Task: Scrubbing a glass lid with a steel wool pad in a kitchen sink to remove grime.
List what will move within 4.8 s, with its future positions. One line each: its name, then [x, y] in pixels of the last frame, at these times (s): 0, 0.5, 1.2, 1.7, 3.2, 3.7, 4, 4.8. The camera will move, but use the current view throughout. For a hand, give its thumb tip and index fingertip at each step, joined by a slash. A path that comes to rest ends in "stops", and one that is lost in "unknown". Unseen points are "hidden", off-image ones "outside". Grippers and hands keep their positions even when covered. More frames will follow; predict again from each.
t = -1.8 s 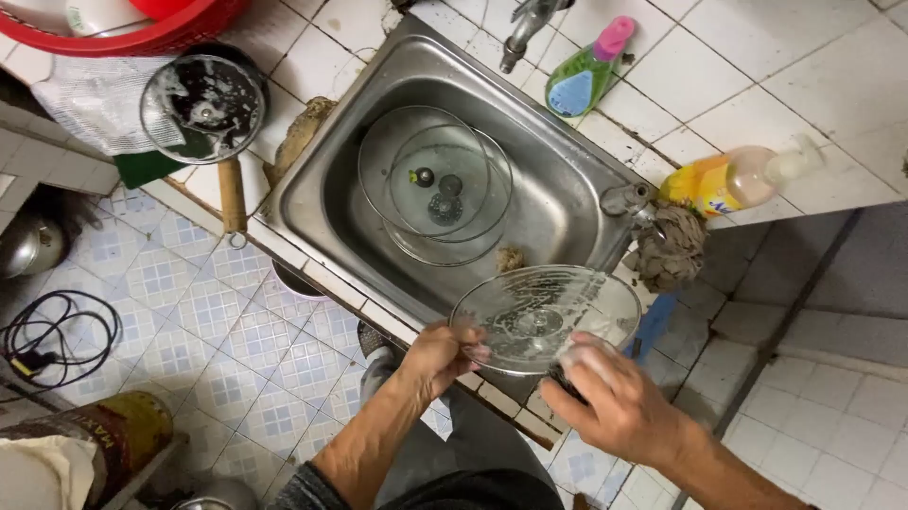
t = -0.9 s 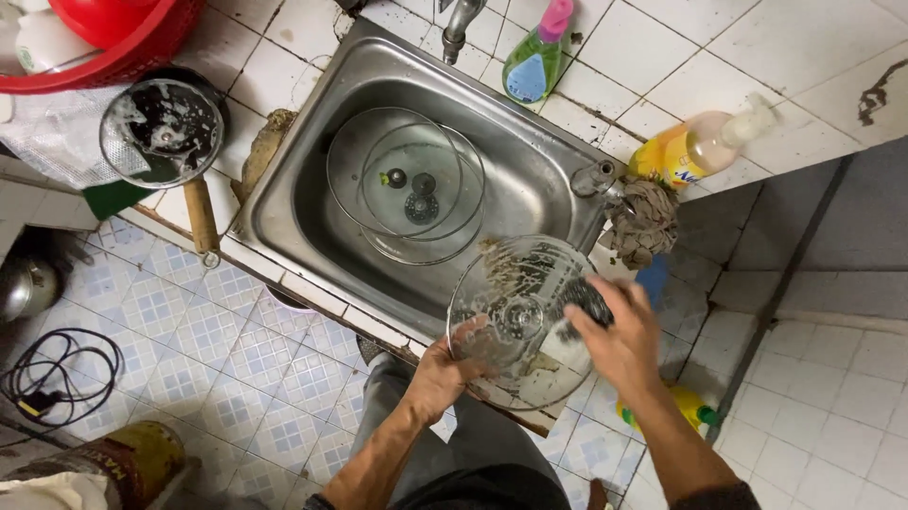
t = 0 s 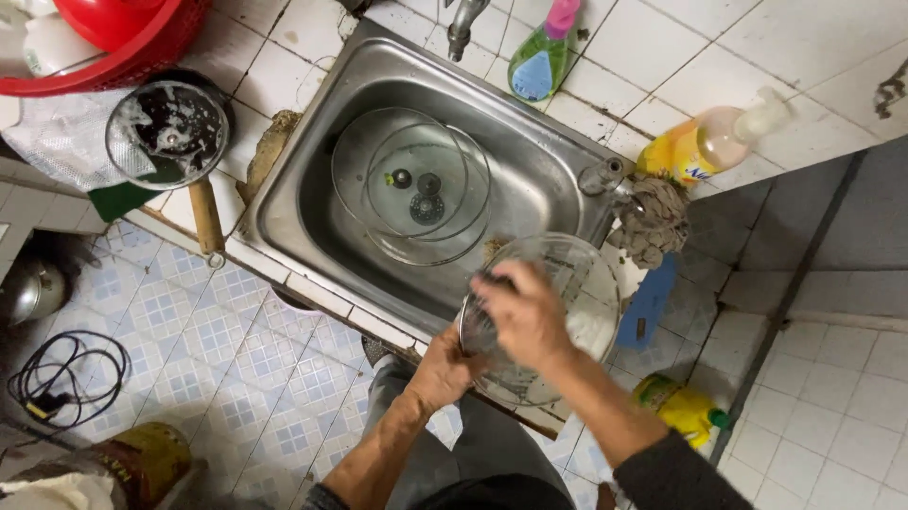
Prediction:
large glass lid with metal rim: [541, 319] [533, 321] [521, 327] [516, 323] [517, 321] [509, 316] [509, 327] [513, 319]
steel wool pad: [492, 289] [522, 256] [492, 283] [502, 253] [516, 237] [556, 239] [484, 265] [532, 237]
left hand: [509, 369]/[515, 325] [496, 354]/[506, 315] [468, 335]/[479, 332] [485, 298]/[485, 307] [469, 297]/[460, 303] [456, 316]/[445, 322] [477, 293]/[466, 287] [477, 290]/[460, 284]
right hand: [486, 296]/[477, 288] [521, 256]/[511, 239] [505, 265]/[489, 253] [499, 266]/[485, 252] [506, 250]/[500, 226] [538, 246]/[537, 222] [483, 265]/[460, 246] [521, 243]/[510, 222]

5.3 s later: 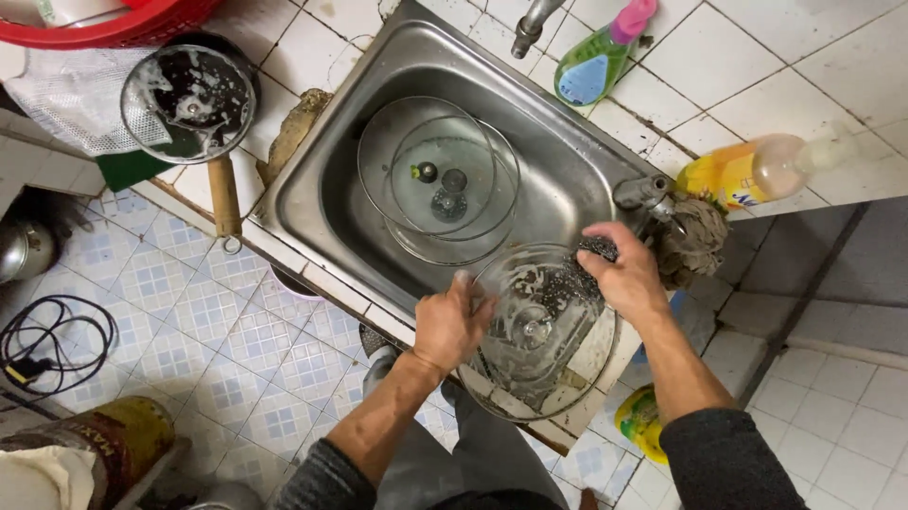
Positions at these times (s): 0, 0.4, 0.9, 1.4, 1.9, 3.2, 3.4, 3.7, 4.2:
steel wool pad: [594, 255] [510, 266] [509, 263] [503, 269] [603, 270] [574, 283] [525, 288] [524, 292] [553, 293]
right hand: [577, 259]/[583, 235] [508, 263]/[491, 239] [504, 260]/[489, 237] [500, 265]/[485, 240] [588, 275]/[590, 251] [549, 289]/[594, 256] [502, 281]/[515, 266] [507, 281]/[517, 268] [541, 292]/[557, 271]

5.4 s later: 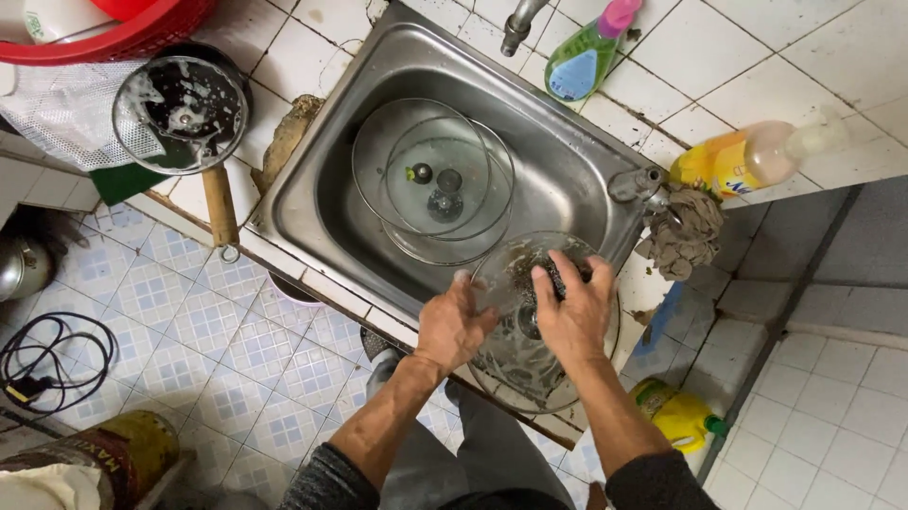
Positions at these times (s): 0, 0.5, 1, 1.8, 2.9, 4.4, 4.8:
steel wool pad: [556, 276] [561, 258] [525, 253] [574, 255] [554, 297] [536, 270] [537, 277]
right hand: [538, 273]/[550, 258] [552, 248]/[559, 241] [516, 240]/[516, 237] [552, 252]/[578, 242] [521, 302]/[557, 262] [537, 264]/[540, 243] [557, 261]/[552, 251]

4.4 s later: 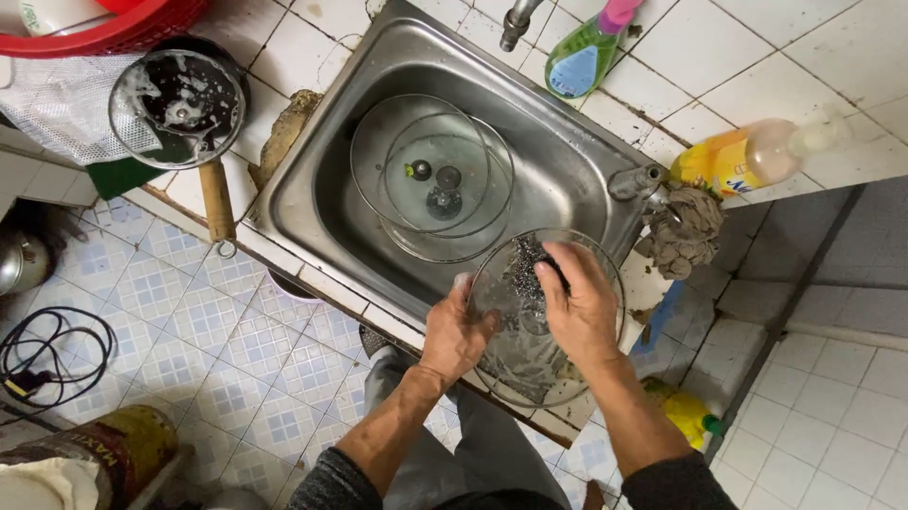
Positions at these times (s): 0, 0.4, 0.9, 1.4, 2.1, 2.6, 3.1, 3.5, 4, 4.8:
steel wool pad: [536, 271] [536, 278] [543, 276] [511, 269] [515, 281] [521, 269] [531, 263] [526, 260] [514, 268] [527, 250]
left hand: [496, 315]/[485, 286] [497, 318]/[484, 286] [496, 317]/[484, 289] [499, 317]/[488, 276] [492, 314]/[494, 280] [493, 309]/[490, 273] [499, 310]/[496, 273] [500, 308]/[498, 269] [493, 310]/[492, 272] [494, 306]/[496, 279]
right hand: [536, 265]/[540, 243] [557, 261]/[552, 252] [529, 267]/[532, 251] [493, 262]/[499, 262] [506, 277]/[503, 277] [504, 265]/[504, 270] [519, 256]/[516, 259] [512, 267]/[513, 270] [507, 270]/[511, 283] [519, 245]/[521, 250]

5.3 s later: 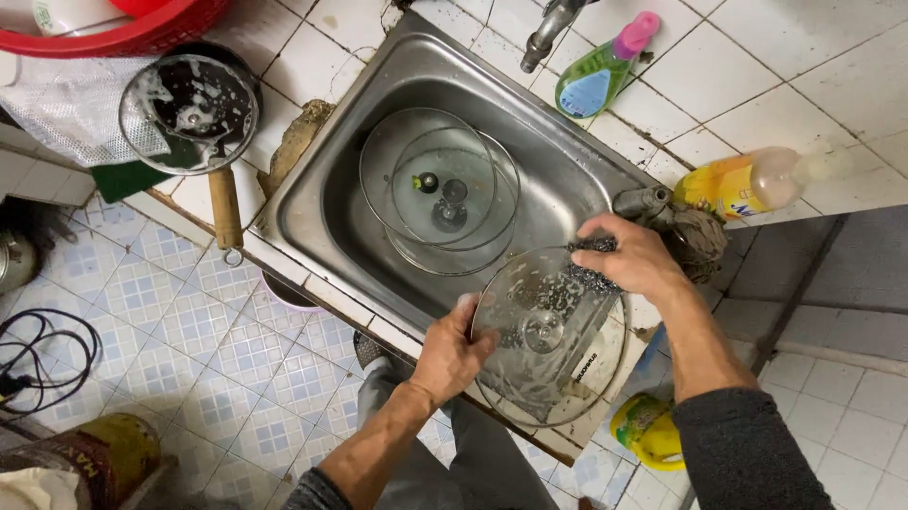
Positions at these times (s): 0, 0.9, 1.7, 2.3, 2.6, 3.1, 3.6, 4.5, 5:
steel wool pad: [593, 259] [536, 272] [585, 259] [559, 249] [568, 275] [559, 266] [558, 266] [559, 277] [535, 274]
left hand: [494, 338]/[495, 308] [505, 304]/[492, 283] [507, 305]/[501, 274] [515, 304]/[510, 273] [510, 304]/[509, 267] [508, 307]/[503, 267] [508, 310]/[502, 270] stops
right hand: [576, 264]/[580, 240] [521, 264]/[527, 262] [555, 259]/[567, 260] [540, 229]/[542, 232] [550, 265]/[553, 266] [551, 259]/[554, 257] [545, 258]/[552, 259] [554, 265]/[563, 270] [521, 265]/[523, 268]

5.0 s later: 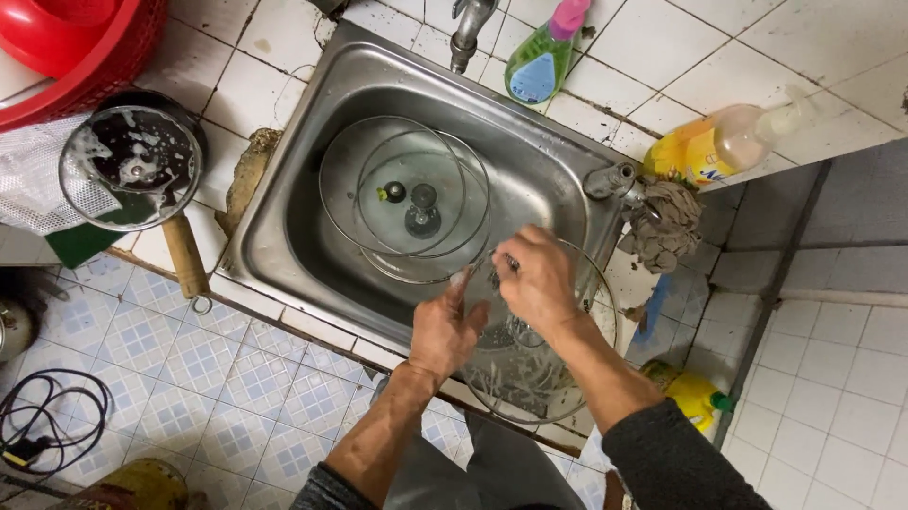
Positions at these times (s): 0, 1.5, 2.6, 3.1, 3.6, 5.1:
steel wool pad: [509, 265] [572, 310] [587, 317] [590, 284] [572, 248] [508, 267]
left hand: [486, 309]/[474, 270] [471, 337]/[463, 331] [506, 294]/[493, 278] [499, 301]/[485, 264] [504, 287]/[486, 270] [497, 281]/[484, 266]
right hand: [494, 257]/[497, 261] [546, 306]/[566, 286] [576, 311]/[578, 297] [580, 273]/[583, 269] [556, 245]/[558, 241] [492, 262]/[495, 259]

